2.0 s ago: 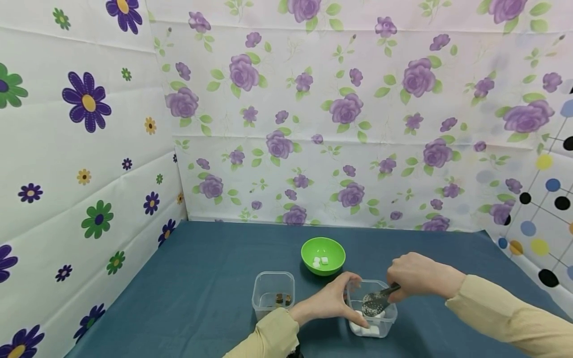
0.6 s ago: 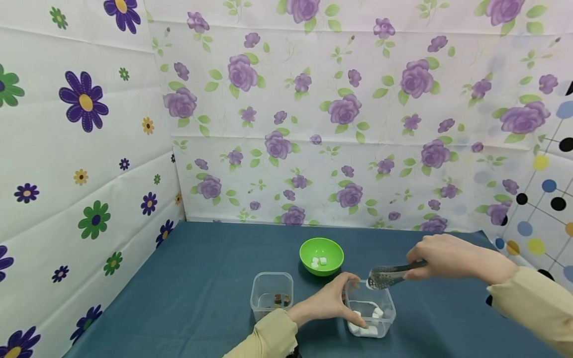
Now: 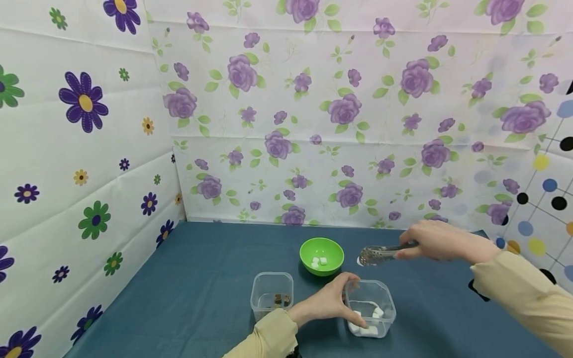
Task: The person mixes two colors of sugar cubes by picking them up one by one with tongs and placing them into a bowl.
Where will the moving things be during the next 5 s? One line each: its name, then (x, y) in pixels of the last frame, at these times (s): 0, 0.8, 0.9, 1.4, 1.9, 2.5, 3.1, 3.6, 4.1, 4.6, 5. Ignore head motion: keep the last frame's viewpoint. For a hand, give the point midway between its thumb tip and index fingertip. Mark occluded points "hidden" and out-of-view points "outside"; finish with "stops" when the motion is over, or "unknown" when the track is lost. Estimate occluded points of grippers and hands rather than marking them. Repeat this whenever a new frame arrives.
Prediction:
metal tongs: (389, 253) (353, 249) (350, 250) (346, 254) (346, 253) (364, 247) (387, 251) (386, 281) (373, 294) stops
white sugar cube: (360, 262) (333, 257) (330, 258) (326, 260) (322, 259) (322, 259) hidden hidden hidden hidden hidden
right hand: (395, 256) (356, 250) (353, 250) (350, 254) (349, 253) (367, 248) (390, 253) (391, 279) (383, 293) stops

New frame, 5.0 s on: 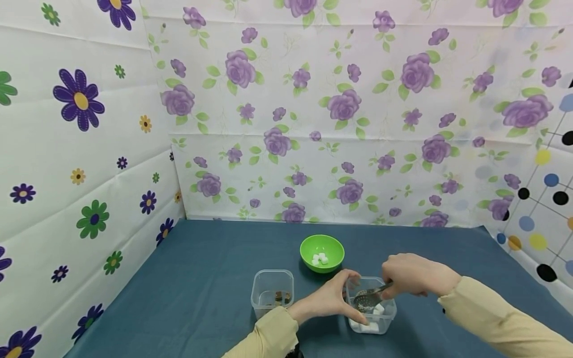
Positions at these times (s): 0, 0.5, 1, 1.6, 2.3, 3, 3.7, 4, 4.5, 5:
metal tongs: (374, 294) (382, 289) (387, 285) (398, 271) (392, 251) (370, 245) (356, 248) (357, 246) (374, 241) (385, 249)
white sugar cube: hidden hidden (365, 299) (371, 284) (365, 260) (346, 253) (323, 259) (323, 259) hidden hidden
right hand: (384, 294) (391, 289) (397, 286) (408, 274) (399, 255) (378, 248) (361, 249) (363, 249) (377, 244) (392, 252)

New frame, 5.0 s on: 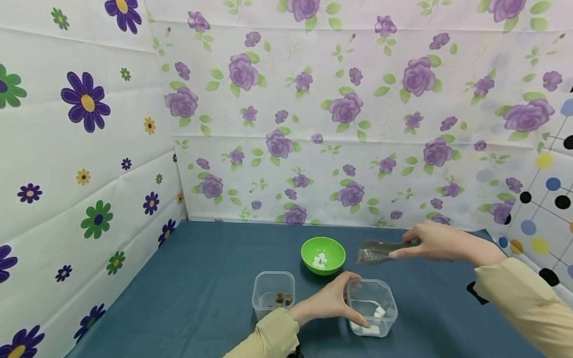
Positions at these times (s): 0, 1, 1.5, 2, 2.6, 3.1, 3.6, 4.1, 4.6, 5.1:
metal tongs: (386, 251) (382, 293) (377, 299) (375, 301) (374, 303) (377, 301) (381, 299) (387, 289) (392, 263) (373, 247)
white sugar cube: hidden hidden hidden hidden hidden hidden hidden (361, 298) (362, 270) (347, 253)
right hand: (393, 254) (393, 289) (387, 297) (383, 302) (384, 300) (387, 299) (390, 297) (400, 288) (402, 266) (382, 252)

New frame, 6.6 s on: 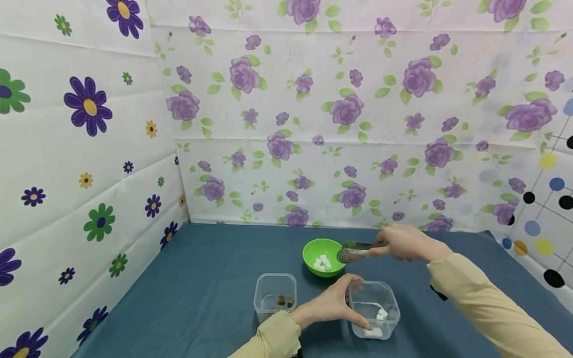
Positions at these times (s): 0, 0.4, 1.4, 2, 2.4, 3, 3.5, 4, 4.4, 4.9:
metal tongs: (361, 251) (375, 246) (395, 238) (404, 252) (403, 278) (395, 295) (391, 300) (388, 305) (387, 302) (392, 297)
right hand: (366, 252) (379, 250) (403, 247) (411, 260) (407, 279) (405, 297) (399, 300) (393, 303) (395, 301) (403, 299)

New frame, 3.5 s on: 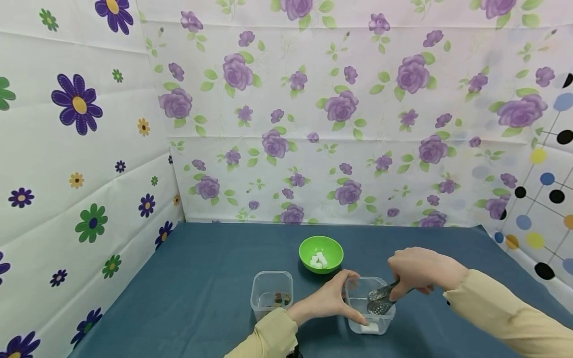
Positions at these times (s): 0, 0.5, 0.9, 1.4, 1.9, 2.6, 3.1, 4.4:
metal tongs: (386, 295) (384, 300) (383, 298) (387, 293) (389, 288) (396, 264) (380, 240) (360, 247)
white sugar cube: hidden hidden hidden hidden (369, 302) (368, 276) (353, 250) (326, 264)
right hand: (394, 295) (389, 299) (391, 297) (398, 295) (404, 290) (407, 270) (385, 248) (366, 253)

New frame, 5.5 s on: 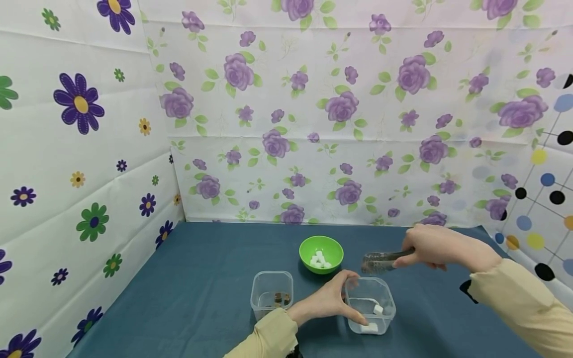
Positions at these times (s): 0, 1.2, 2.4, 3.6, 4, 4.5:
metal tongs: (387, 260) (382, 295) (382, 295) (393, 279) (396, 269) (390, 250)
white sugar cube: (378, 309) hidden hidden (368, 292) (369, 281) (363, 260)
right hand: (399, 264) (388, 293) (391, 292) (403, 282) (405, 272) (402, 256)

